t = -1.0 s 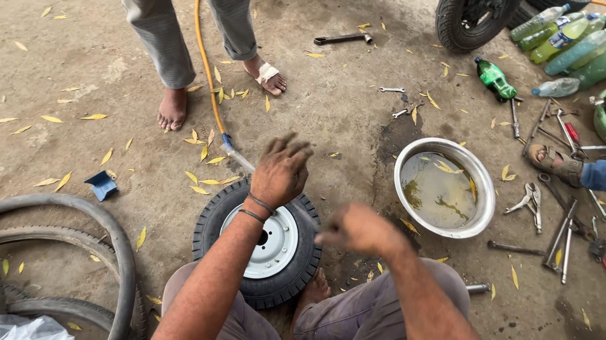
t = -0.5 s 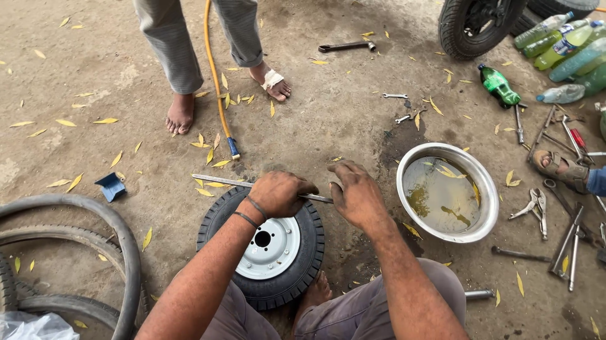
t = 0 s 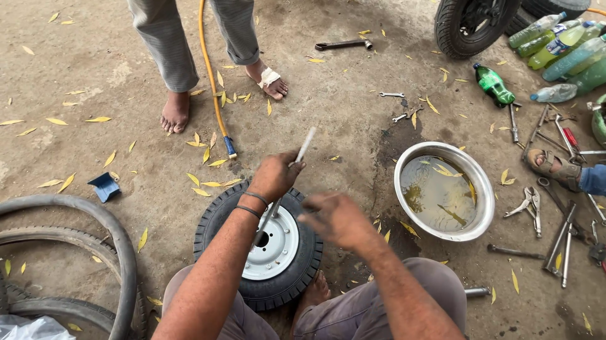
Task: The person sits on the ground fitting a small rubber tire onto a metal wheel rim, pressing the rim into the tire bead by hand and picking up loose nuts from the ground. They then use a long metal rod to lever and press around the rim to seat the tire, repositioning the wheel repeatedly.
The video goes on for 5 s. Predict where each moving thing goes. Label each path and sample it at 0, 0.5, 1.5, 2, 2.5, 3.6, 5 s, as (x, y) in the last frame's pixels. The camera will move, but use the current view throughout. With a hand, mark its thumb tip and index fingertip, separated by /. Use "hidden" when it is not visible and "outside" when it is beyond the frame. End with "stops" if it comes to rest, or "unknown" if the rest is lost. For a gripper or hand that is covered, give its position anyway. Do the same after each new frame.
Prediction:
long metal T-handle socket wrench: (283, 188) (281, 218) (278, 189) (272, 186) (275, 201) (269, 198) (304, 230)
left hand: (304, 165)/(303, 153) (297, 163)/(289, 132) (318, 189)/(324, 172) (294, 156)/(285, 129) (291, 170)/(304, 149) (243, 242)/(242, 233) (259, 255)/(260, 250)
right hand: (305, 218)/(308, 208) (282, 252)/(295, 248) (337, 187)/(348, 165) (301, 232)/(318, 230) (264, 243)/(285, 250) (260, 207)/(258, 197) (286, 243)/(293, 248)

